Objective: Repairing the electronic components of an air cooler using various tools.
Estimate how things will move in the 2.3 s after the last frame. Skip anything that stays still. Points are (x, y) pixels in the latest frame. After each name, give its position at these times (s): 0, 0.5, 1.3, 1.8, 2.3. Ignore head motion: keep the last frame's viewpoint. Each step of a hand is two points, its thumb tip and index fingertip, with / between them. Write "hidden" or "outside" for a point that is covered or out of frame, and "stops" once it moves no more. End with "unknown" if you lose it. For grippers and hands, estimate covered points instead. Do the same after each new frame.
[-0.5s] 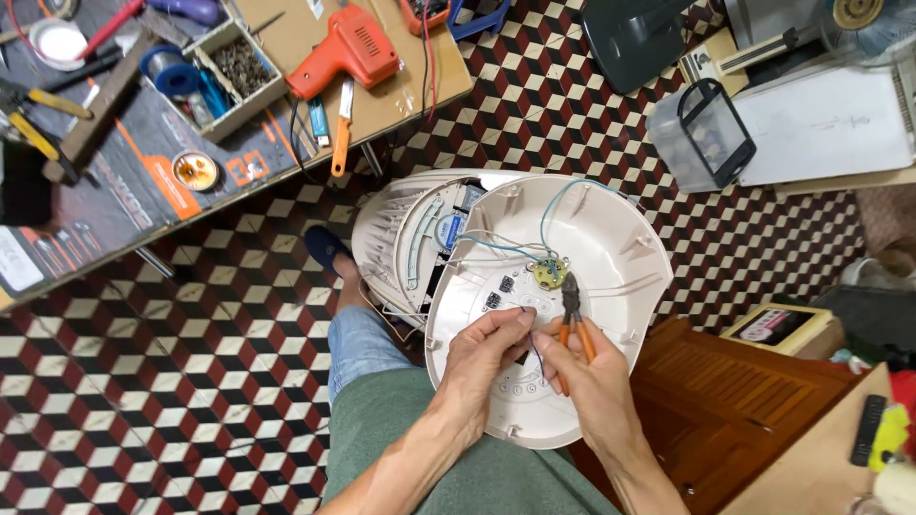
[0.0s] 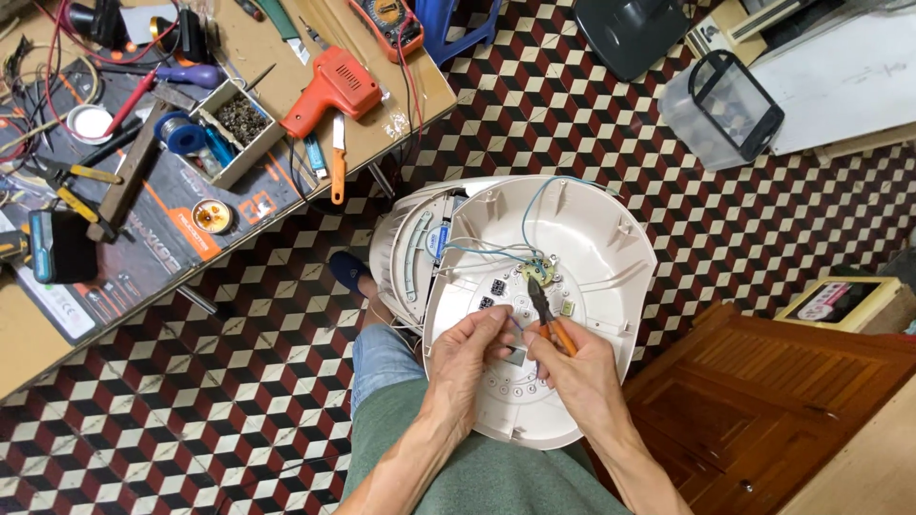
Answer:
orange-handled cutting pliers: (548, 318) (554, 299) (595, 309) (641, 308) (581, 268)
white plastic air cooler top cover with wires: (537, 308) (538, 314) (512, 348) (475, 357) (486, 342)
left hand: (497, 314)/(511, 313) (435, 329)/(428, 319) (436, 269)/(442, 274) (424, 268)/(429, 270) (433, 273)/(432, 273)
right hand: (527, 336)/(526, 336) (538, 312)/(537, 322) (572, 325)/(561, 322) (614, 316)/(603, 315) (567, 286)/(566, 296)

